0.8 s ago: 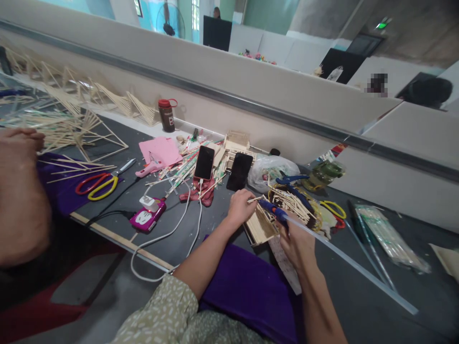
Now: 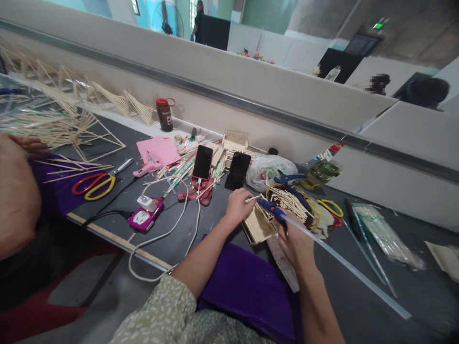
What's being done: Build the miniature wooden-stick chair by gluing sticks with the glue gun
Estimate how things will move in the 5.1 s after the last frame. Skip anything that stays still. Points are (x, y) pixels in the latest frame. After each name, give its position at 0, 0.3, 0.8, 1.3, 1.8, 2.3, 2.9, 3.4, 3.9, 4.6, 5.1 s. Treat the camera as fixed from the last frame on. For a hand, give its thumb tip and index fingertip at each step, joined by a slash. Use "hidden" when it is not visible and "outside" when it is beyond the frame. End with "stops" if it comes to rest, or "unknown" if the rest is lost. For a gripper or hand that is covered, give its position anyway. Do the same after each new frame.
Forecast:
blue hot glue gun: (273, 210) (274, 211) (275, 211) (274, 211) (274, 211) (282, 209) (287, 206) (287, 203) (286, 203) (290, 207) (279, 201)
miniature wooden-stick chair: (258, 224) (258, 224) (259, 223) (259, 224) (258, 224) (261, 222) (263, 221) (264, 222) (265, 222) stops
left hand: (254, 201)/(254, 201) (254, 200)/(254, 201) (254, 200)/(254, 201) (254, 201)/(254, 201) (253, 200)/(254, 201) (254, 202)/(254, 200) (248, 203)/(247, 195) (239, 208)/(236, 201) (245, 217)/(240, 199) (249, 215)/(243, 199) (248, 215)/(244, 200)
right hand: (279, 222)/(274, 210) (279, 223)/(274, 211) (280, 223)/(275, 210) (279, 223)/(275, 210) (279, 223)/(274, 209) (283, 222)/(283, 213) (286, 216)/(285, 206) (287, 214)/(284, 203) (286, 213)/(284, 201) (288, 218)/(287, 207) (280, 211)/(280, 201)

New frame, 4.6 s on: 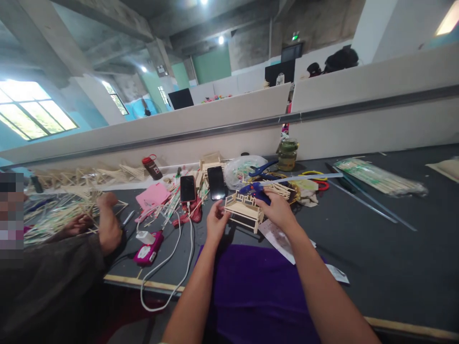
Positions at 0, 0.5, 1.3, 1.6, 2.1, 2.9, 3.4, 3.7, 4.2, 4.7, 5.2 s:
blue hot glue gun: (256, 190) (250, 190) (252, 190) (255, 189) (293, 188) (305, 225) (305, 227) (305, 227) (318, 217) (317, 220) (321, 222)
right hand: (258, 199)/(256, 192) (252, 197)/(251, 190) (253, 198)/(251, 193) (256, 197)/(255, 191) (290, 200)/(289, 199) (312, 227)/(312, 228) (320, 242)/(314, 235) (316, 246)/(309, 245) (330, 233)/(324, 234) (325, 227)/(319, 221) (257, 218)/(256, 195)

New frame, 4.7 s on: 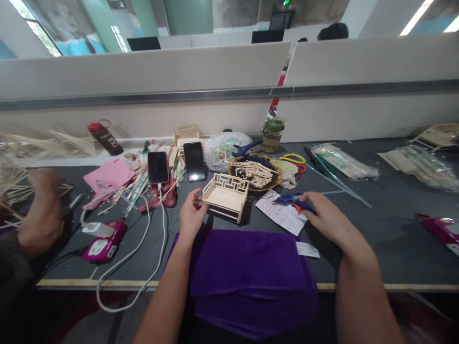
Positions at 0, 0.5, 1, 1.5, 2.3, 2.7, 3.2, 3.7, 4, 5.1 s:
miniature wooden-stick chair: (226, 198) (224, 196) (222, 193) (221, 189) (224, 190) (225, 202) (220, 214) (214, 214) stops
short wooden stick: hidden hidden hidden (196, 204) (200, 215) hidden hidden hidden hidden hidden
left hand: (209, 203)/(201, 190) (209, 202)/(201, 190) (206, 199)/(196, 187) (209, 206)/(190, 185) (213, 216)/(200, 190) (181, 201)/(180, 190) (192, 199)/(194, 193) (201, 201)/(199, 192) stops
right hand: (304, 210)/(299, 204) (240, 204)/(240, 179) (241, 193)/(239, 179) (241, 192)/(239, 182) (241, 187)/(241, 176) (242, 190)/(238, 179) (230, 196)/(229, 184) (208, 235)/(214, 227) (208, 232)/(213, 231) (210, 231)/(213, 226)

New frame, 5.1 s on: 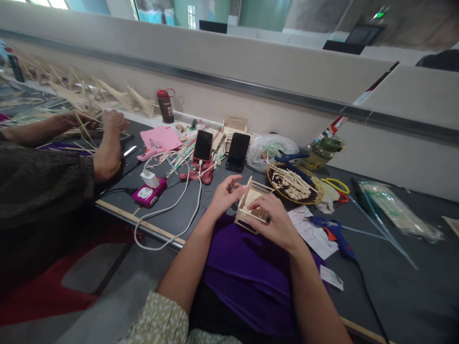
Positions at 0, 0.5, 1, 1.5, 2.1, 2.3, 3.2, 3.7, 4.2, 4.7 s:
miniature wooden-stick chair: (252, 204) (253, 205) (248, 182) (251, 179) (258, 179) (258, 178) (263, 178) (251, 179) (251, 179) (252, 175)
left hand: (249, 188)/(244, 179) (237, 177)/(236, 179) (225, 175)/(225, 175) (229, 175)/(225, 171) (246, 177)/(234, 161) (246, 175)/(235, 161) (246, 168)/(242, 161) (238, 168)/(241, 165) (241, 168)/(242, 170) (263, 184)/(261, 197)
right hand: (248, 215)/(251, 212) (261, 186)/(261, 187) (266, 177)/(267, 181) (274, 177)/(274, 179) (279, 179)/(273, 175) (275, 179)/(270, 177) (318, 166)/(298, 163) (293, 169)/(282, 168) (292, 171)/(283, 169) (323, 169)/(300, 180)

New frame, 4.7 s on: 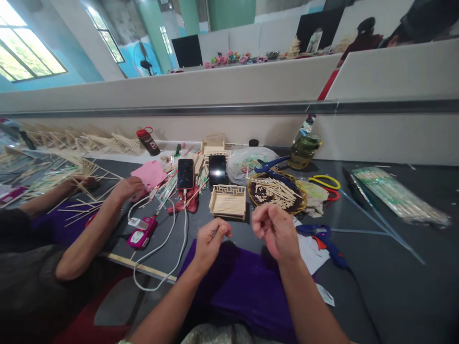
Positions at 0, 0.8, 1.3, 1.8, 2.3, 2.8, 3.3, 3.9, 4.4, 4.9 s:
short wooden stick: hidden hidden hidden hidden hidden (243, 198) (220, 204) (211, 204) stops
left hand: (226, 222)/(229, 233) (240, 219)/(245, 219) (239, 228)/(236, 250) (204, 221)/(207, 221) (217, 207)/(206, 197) (221, 214)/(213, 203) (211, 216)/(208, 203) (212, 215)/(214, 200) stops
right hand: (270, 204)/(254, 216) (245, 225)/(239, 219) (295, 137)/(299, 159) (271, 151)/(270, 148) (278, 200)/(271, 200) (247, 202)/(246, 201) (219, 206)/(219, 204) (215, 201)/(218, 201) stops

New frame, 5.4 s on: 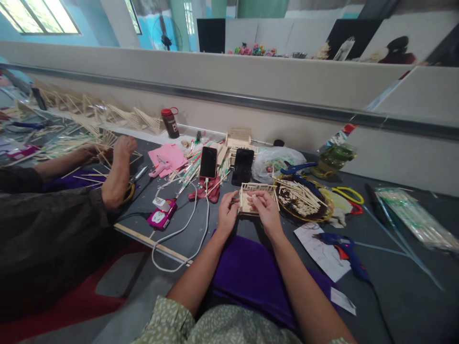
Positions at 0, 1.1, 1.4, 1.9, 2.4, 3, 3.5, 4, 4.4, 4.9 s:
miniature wooden-stick chair: (257, 200) (257, 200) (256, 198) (256, 198) (256, 198) (256, 198) (257, 200) (256, 204) (259, 210) (263, 220)
short wooden stick: (245, 198) (250, 195) (252, 201) (271, 217) (313, 248) (341, 263) (281, 229) (269, 223) (278, 233) (292, 247)
left hand: (238, 204)/(240, 192) (238, 203)/(240, 194) (239, 200)/(242, 197) (262, 217)/(267, 218) (268, 193)/(266, 204) (272, 147)/(266, 155) (237, 175)/(243, 181) (245, 217)/(241, 203) (251, 227)/(244, 205) (260, 247)/(251, 218)
right hand: (252, 196)/(252, 196) (254, 196)/(254, 196) (264, 200)/(260, 198) (282, 220)/(277, 216) (316, 250)/(305, 246) (342, 267)/(332, 258) (285, 233)/(279, 229) (275, 227)/(272, 224) (281, 237)/(278, 232) (292, 252)/(291, 244)

